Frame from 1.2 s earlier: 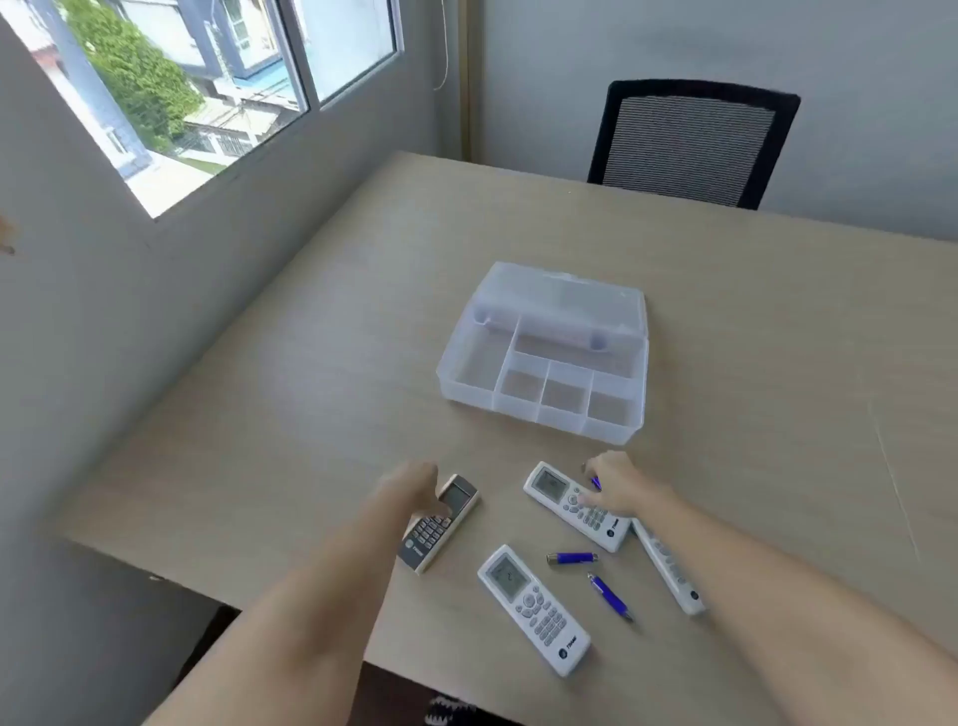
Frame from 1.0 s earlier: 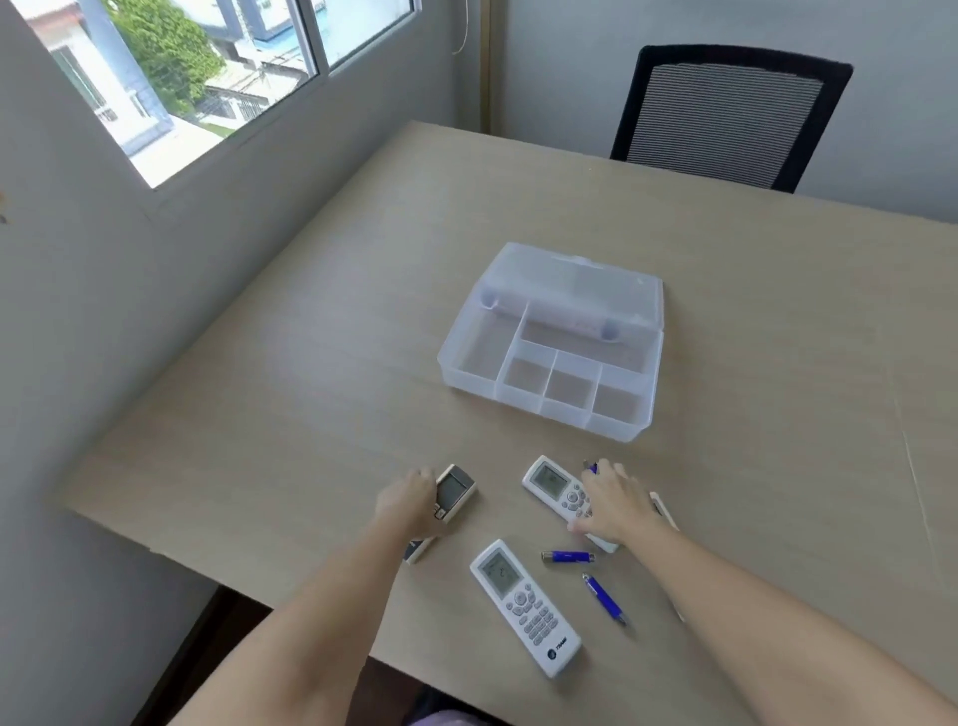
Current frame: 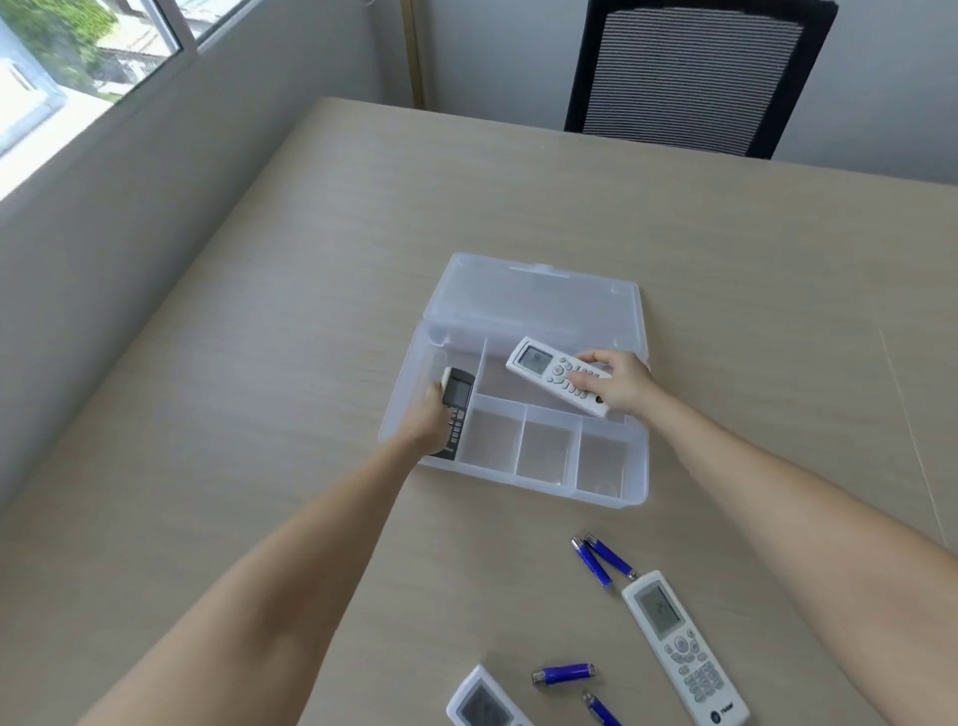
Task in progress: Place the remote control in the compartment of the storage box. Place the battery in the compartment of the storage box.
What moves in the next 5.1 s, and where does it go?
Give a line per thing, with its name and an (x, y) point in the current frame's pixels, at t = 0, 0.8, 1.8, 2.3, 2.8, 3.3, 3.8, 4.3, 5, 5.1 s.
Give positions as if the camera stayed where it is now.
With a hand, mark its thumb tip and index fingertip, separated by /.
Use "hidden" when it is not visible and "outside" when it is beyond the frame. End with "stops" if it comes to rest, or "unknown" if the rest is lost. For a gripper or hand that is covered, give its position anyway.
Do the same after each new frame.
white remote control: (558, 376) (523, 392) (523, 392) (523, 392) hidden hidden hidden hidden hidden hidden
white remote control: (684, 651) (684, 651) (713, 531) (558, 379) (521, 387) (537, 394) hidden hidden hidden hidden
white remote control: (491, 707) (491, 707) (493, 610) (450, 385) (443, 387) (520, 367) (531, 385) stops
blue battery: (563, 674) (563, 674) (563, 674) (563, 674) (563, 674) (563, 674) (563, 674) (563, 674) (577, 682) (603, 698)
blue battery: (591, 563) (591, 563) (591, 563) (591, 563) (591, 563) (591, 563) (591, 563) (591, 563) (591, 541) (623, 532)
blue battery: (611, 557) (611, 557) (611, 557) (611, 557) (611, 557) (611, 557) (611, 557) (611, 557) (600, 544) (632, 538)
left hand: (435, 411)/(438, 404) (469, 443)/(474, 413) (454, 661)/(444, 634) (428, 391)/(434, 408) (416, 391)/(423, 411) (503, 352)/(503, 359) (512, 361)/(510, 364) (565, 597)/(562, 594) (570, 708)/(577, 665) (594, 721)/(611, 675)
right hand: (566, 375)/(568, 364) (604, 424)/(590, 416) (707, 540)/(718, 515) (574, 385)/(568, 366) (537, 385)/(520, 377) (628, 409)/(631, 391) (629, 410)/(645, 382) (616, 543)/(612, 534) (594, 552)/(608, 547) (627, 544)/(631, 553)

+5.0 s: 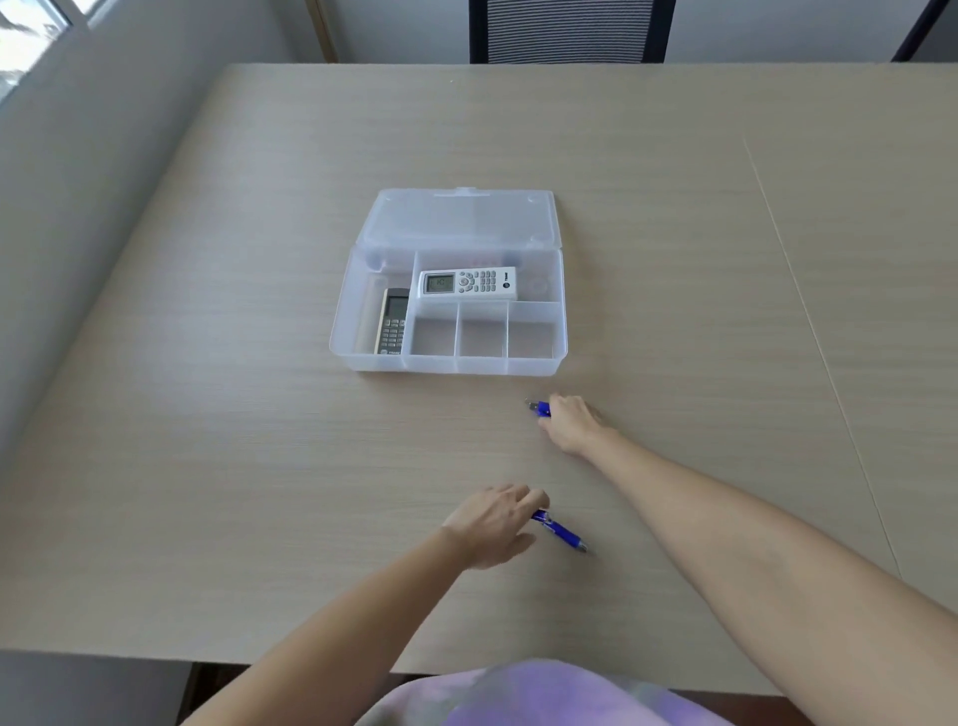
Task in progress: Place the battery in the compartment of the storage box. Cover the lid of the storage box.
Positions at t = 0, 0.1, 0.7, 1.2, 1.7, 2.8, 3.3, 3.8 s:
blue battery: (537, 515) (561, 523) (451, 339) (447, 322) hidden (526, 337) (526, 337) hidden
blue battery: (564, 534) (570, 538) (457, 337) (452, 320) hidden (529, 345) (529, 345) hidden
blue battery: (540, 410) (567, 397) (522, 327) (512, 342) (512, 342) (512, 342) (512, 342) hidden
blue battery: (545, 406) (570, 394) (530, 317) (532, 325) (532, 325) (532, 325) (532, 325) hidden
translucent storage box lid: (461, 219) (461, 219) (461, 219) (461, 219) (461, 219) (464, 214) (458, 171) (448, 289)
left hand: (531, 532)/(536, 502) (553, 538)/(565, 505) (462, 348)/(453, 362) (456, 324)/(450, 342) (533, 339)/(538, 347) (430, 352)/(366, 308) (428, 350)/(343, 303) (377, 317)/(313, 322)
right hand: (543, 416)/(557, 414) (569, 404)/(576, 415) (522, 339)/(527, 336) (533, 302)/(539, 308) (559, 285)/(563, 283) (550, 258)/(552, 243) (539, 219)/(549, 192) (509, 328)/(560, 283)

